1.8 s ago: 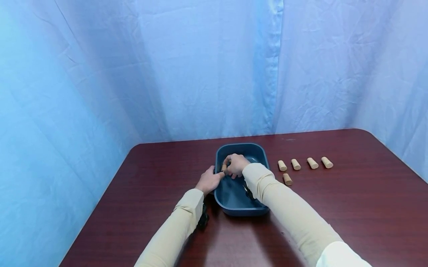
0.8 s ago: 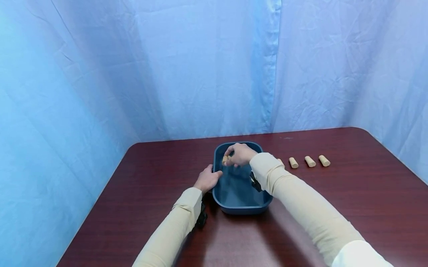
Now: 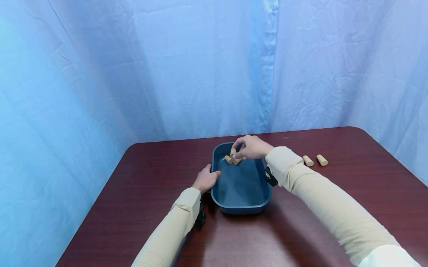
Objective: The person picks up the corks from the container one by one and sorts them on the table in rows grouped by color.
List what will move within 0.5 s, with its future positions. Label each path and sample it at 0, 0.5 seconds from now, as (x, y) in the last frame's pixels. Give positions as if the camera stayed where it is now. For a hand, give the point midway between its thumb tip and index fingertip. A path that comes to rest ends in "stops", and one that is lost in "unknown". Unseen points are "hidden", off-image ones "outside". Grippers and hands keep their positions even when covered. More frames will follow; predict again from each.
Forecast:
brown cork: (233, 153) (243, 152)
right hand: (236, 153) (246, 151)

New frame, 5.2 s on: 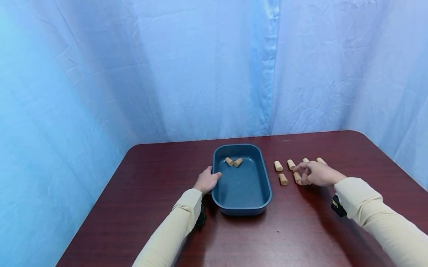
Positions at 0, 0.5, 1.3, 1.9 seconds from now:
right hand: (299, 177) (297, 165) (273, 153) (256, 147)

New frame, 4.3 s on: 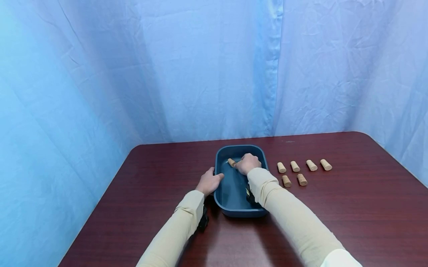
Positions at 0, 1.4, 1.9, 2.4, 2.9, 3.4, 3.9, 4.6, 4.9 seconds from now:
brown cork: (237, 165) (240, 155) (245, 155) (257, 156) (267, 157) (280, 161) (297, 165) (314, 172) (317, 176)
right hand: (240, 164) (243, 155) (247, 154) (257, 156) (267, 157) (280, 161) (297, 165) (314, 171) (316, 175)

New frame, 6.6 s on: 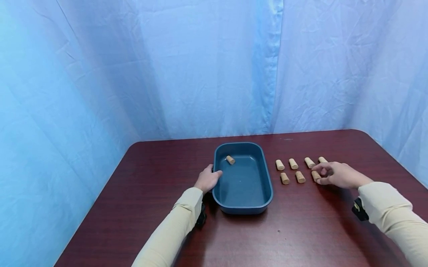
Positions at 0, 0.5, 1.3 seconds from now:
right hand: (317, 176) (316, 163) (284, 154)

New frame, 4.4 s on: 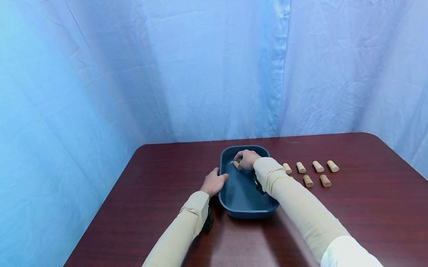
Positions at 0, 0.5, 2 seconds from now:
brown cork: (237, 165) (237, 167) (257, 149)
right hand: (239, 163) (239, 166) (258, 149)

